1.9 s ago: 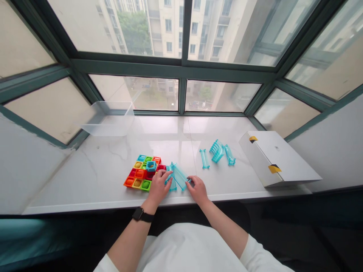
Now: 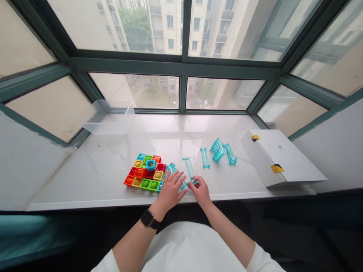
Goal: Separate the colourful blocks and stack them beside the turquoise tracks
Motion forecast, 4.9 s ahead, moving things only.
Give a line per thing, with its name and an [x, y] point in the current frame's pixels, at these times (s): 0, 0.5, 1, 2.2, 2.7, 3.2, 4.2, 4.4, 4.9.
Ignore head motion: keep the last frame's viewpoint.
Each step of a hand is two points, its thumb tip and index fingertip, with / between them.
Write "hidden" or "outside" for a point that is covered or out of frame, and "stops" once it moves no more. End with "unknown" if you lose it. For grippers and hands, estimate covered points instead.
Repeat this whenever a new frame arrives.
straight turquoise track: [189, 172] [194, 169] [184, 167] [183, 177] [187, 177] [199, 165] [207, 157] stops
left hand: [185, 188]/[187, 179] [186, 186]/[189, 182] [189, 178]/[190, 182] [176, 162]/[184, 180] [177, 161]/[186, 175] [204, 183]/[205, 182] [205, 172]/[202, 164] [203, 168]/[202, 162] [202, 167]/[202, 166]
right hand: [189, 182]/[193, 183] [195, 181]/[198, 183] [192, 186]/[190, 183] [192, 188]/[188, 183] [196, 187]/[191, 183] [206, 178]/[204, 173] [211, 169]/[210, 167] [210, 165]/[208, 165] [210, 165]/[208, 165]

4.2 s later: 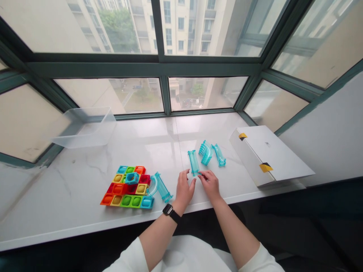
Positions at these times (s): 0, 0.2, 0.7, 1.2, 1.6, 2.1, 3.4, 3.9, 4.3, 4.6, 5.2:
left hand: [193, 179]/[190, 170] [192, 175]/[190, 168] stops

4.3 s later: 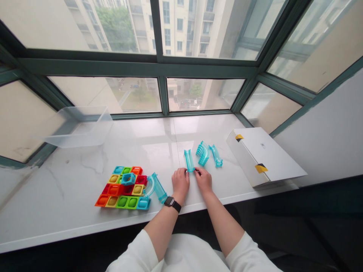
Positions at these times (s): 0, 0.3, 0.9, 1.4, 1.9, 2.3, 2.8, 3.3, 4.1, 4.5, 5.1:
curved turquoise track: [149, 187] [149, 187] [149, 187] [149, 187] [149, 187] [149, 187] [149, 187] [149, 185] [176, 191] [178, 197] [176, 195]
left hand: [186, 173]/[187, 172] [187, 173]/[187, 171] [187, 174]/[187, 171] [187, 174]/[187, 171] [187, 174]/[187, 171] [191, 181]/[187, 169] [152, 193]/[150, 184] [151, 191]/[151, 189] [170, 204]/[172, 196] [171, 207]/[172, 209] [175, 201]/[168, 211]
right hand: [196, 170]/[194, 169] [196, 170]/[194, 169] [195, 170]/[194, 169] [195, 170]/[194, 169] [195, 170]/[194, 169] [198, 173]/[196, 168] [200, 173]/[200, 173] [183, 190]/[181, 186] [175, 193]/[176, 198] [181, 188]/[182, 197] [180, 195]/[177, 192]

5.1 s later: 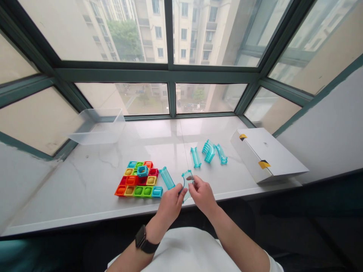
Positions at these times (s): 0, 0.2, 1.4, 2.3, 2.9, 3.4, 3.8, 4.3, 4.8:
curved turquoise track: [187, 184] [185, 180] [218, 162] [210, 154] stops
left hand: [186, 188]/[179, 197] [184, 185]/[180, 194] [204, 180]/[206, 182] stops
right hand: [190, 184]/[187, 182] [189, 185]/[186, 177] [223, 173]/[220, 172] [215, 152]/[213, 152] stops

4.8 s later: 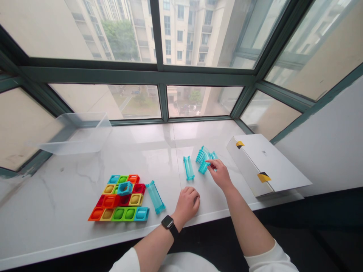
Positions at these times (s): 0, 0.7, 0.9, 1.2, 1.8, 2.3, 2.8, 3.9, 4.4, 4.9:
straight turquoise track: [156, 197] [156, 197] [156, 197] [156, 197] [156, 197] [169, 194] [174, 190] [176, 194] [182, 202] [182, 199]
left hand: [197, 198]/[200, 200] [198, 196]/[199, 201] [197, 195]/[198, 200] [187, 207]/[193, 206] [146, 201]/[151, 200] [152, 203]/[154, 205] [151, 205]/[156, 203] [175, 210]/[175, 215] [178, 213]/[179, 217] [177, 211]/[178, 214]
right hand: [209, 166]/[205, 162] [205, 194]/[201, 193] [204, 194]/[201, 194] [202, 195]/[200, 195] [162, 200]/[162, 202] [175, 197]/[175, 199] [176, 201]/[179, 189] [177, 205]/[178, 207] [184, 193]/[183, 203] [181, 198]/[179, 205]

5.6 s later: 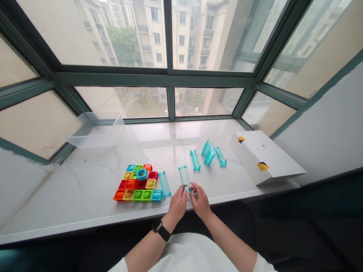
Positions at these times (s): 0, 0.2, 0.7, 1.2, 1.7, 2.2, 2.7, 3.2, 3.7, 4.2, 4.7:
straight turquoise track: [185, 178] [189, 174] [198, 157] stops
left hand: [185, 190]/[188, 187] [191, 186]/[192, 182] [191, 172]/[189, 166] [193, 169]/[191, 164] [194, 168]/[194, 166] stops
right hand: [191, 192]/[190, 184] [195, 187]/[193, 184] [202, 169]/[201, 167] [202, 166]/[200, 165] [202, 166]/[200, 165] [201, 166]/[199, 165] [201, 166]/[199, 164] [201, 166]/[199, 164] [201, 166]/[199, 164] [201, 166]/[200, 164] [201, 169]/[200, 167]

